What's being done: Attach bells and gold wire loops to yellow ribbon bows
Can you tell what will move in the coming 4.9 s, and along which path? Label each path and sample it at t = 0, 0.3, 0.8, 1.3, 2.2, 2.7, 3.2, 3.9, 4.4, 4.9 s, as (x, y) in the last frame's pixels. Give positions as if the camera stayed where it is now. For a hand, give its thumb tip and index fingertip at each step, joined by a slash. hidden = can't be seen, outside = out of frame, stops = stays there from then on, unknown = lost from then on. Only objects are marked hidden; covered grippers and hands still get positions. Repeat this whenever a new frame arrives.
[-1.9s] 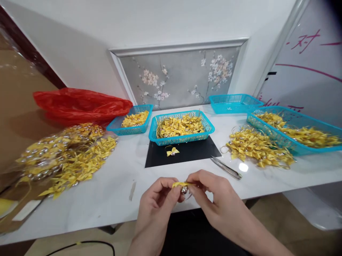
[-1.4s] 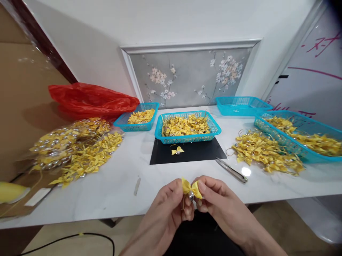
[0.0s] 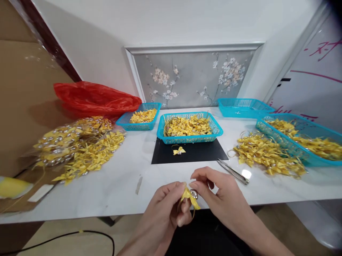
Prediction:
yellow ribbon bow with bell and gold loop: (191, 196) (189, 194) (202, 200) (197, 197) (191, 201) (191, 197) (189, 189) (192, 194) (192, 185) (197, 190)
left hand: (188, 181)/(186, 209) (186, 181)/(183, 204) (187, 179)/(196, 191) (199, 192)/(190, 173) (192, 199)/(182, 179) (190, 197)/(184, 177) (188, 189)/(182, 175) (192, 187)/(191, 196) (193, 186)/(196, 196) (195, 189)/(195, 201)
right hand: (195, 181)/(194, 182) (208, 191)/(197, 189) (203, 192)/(196, 199) (211, 199)/(206, 196) (212, 184)/(209, 170) (211, 179)/(203, 167) (205, 195)/(207, 189) (198, 184)/(200, 199) (196, 182)/(194, 188) (197, 174)/(202, 190)

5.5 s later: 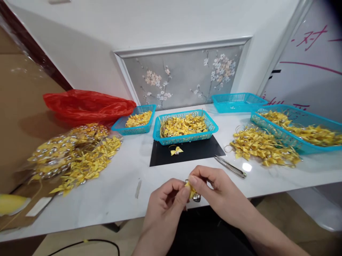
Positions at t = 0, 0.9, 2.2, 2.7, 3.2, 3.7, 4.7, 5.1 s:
yellow ribbon bow with bell and gold loop: (192, 190) (191, 190) (190, 192) (191, 197) (187, 199) (186, 200) (192, 205) (138, 189)
left hand: (190, 183)/(189, 200) (192, 184)/(193, 197) (180, 179)/(184, 194) (198, 198)/(194, 203) (189, 188)/(188, 197) (188, 186)/(186, 202) (194, 210)/(186, 196) (130, 191)/(132, 182)
right hand: (189, 177)/(194, 192) (193, 178)/(193, 190) (193, 190)/(196, 201) (196, 198)/(200, 211) (191, 198)/(193, 208) (190, 198)/(194, 206) (188, 178)/(196, 192) (188, 181)/(187, 176)

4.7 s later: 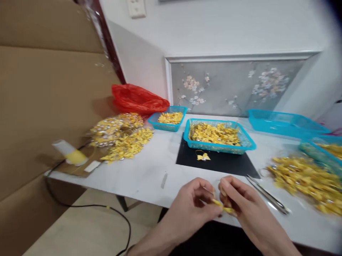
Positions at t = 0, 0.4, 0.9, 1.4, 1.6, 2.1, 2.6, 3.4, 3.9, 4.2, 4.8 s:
yellow ribbon bow with bell and gold loop: (223, 207) (169, 174) (113, 159) (109, 154) stops
yellow ribbon bow with bell and gold loop: hidden hidden hidden hidden hidden hidden hidden hidden (236, 130) (230, 167) (215, 173)
left hand: (225, 212)/(217, 197) (164, 173)/(165, 166) (116, 162)/(118, 161) (125, 155)/(124, 151) (135, 161)/(135, 156) (186, 170)/(189, 170) (202, 174)/(206, 178) (211, 177)/(213, 187) (209, 171)/(212, 174) (211, 160)/(214, 159) (212, 175)/(211, 163)
right hand: (221, 180)/(225, 197) (216, 184)/(213, 179) (216, 181)/(212, 179) (222, 162)/(216, 163) (208, 152)/(204, 148) (210, 155)/(207, 161) (213, 133)/(210, 133) (224, 127)/(225, 124) (235, 114)/(230, 118) (229, 145)/(221, 146) (250, 171)/(242, 168)

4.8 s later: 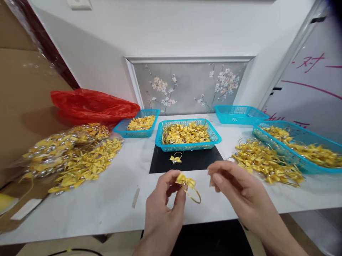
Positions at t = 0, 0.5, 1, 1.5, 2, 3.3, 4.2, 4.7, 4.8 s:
yellow ribbon bow with bell and gold loop: (186, 183) (191, 186) (189, 193) (191, 191) (194, 196) (195, 201) (192, 200) stops
left hand: (184, 185)/(181, 173) (181, 192)/(197, 190) (184, 190)/(182, 190) (189, 201)/(197, 207) (191, 192)/(187, 204) (187, 190)/(190, 189) (192, 201)/(188, 202) (193, 198)/(188, 205) (193, 201)/(189, 200)
right hand: (214, 175)/(207, 174) (193, 192)/(190, 202) (199, 190)/(194, 204) (194, 189)/(195, 201) (197, 182)/(196, 196) (195, 187)/(198, 203) (197, 209)/(196, 218) (199, 208)/(196, 220) (201, 208)/(195, 214)

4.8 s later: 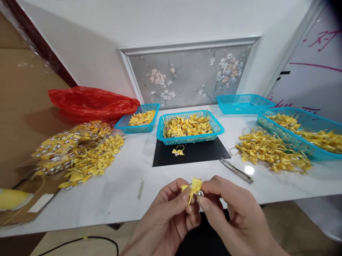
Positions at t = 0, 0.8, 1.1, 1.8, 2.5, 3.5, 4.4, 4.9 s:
left hand: (194, 191)/(190, 191) (191, 190)/(191, 190) (192, 184)/(194, 200) (188, 187)/(187, 210) (188, 183)/(187, 209) (189, 178)/(189, 193) (189, 179)/(190, 189) (191, 187)/(195, 177)
right hand: (203, 198)/(196, 204) (197, 191)/(201, 206) (196, 197)/(198, 211) (201, 201)/(193, 203) (210, 180)/(204, 184) (202, 195)/(199, 195) (202, 196)/(201, 187) (206, 179)/(207, 193)

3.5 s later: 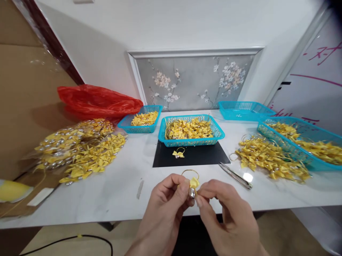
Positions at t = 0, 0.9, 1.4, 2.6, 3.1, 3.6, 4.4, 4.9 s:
yellow ribbon bow with bell and gold loop: (193, 187) (193, 192) (198, 190) (197, 199) (195, 193) (194, 191) (190, 190) (198, 193)
left hand: (190, 179)/(190, 193) (190, 179)/(190, 189) (192, 187)/(196, 179) (196, 205)/(188, 182) (190, 185)/(189, 199) (187, 182)/(188, 197) (192, 192)/(188, 203) (200, 199)/(196, 215)
right hand: (202, 196)/(200, 195) (202, 198)/(201, 188) (206, 181)/(207, 195) (202, 183)/(207, 201) (200, 176)/(200, 185) (200, 184)/(197, 178) (192, 184)/(194, 198) (195, 174)/(200, 190)

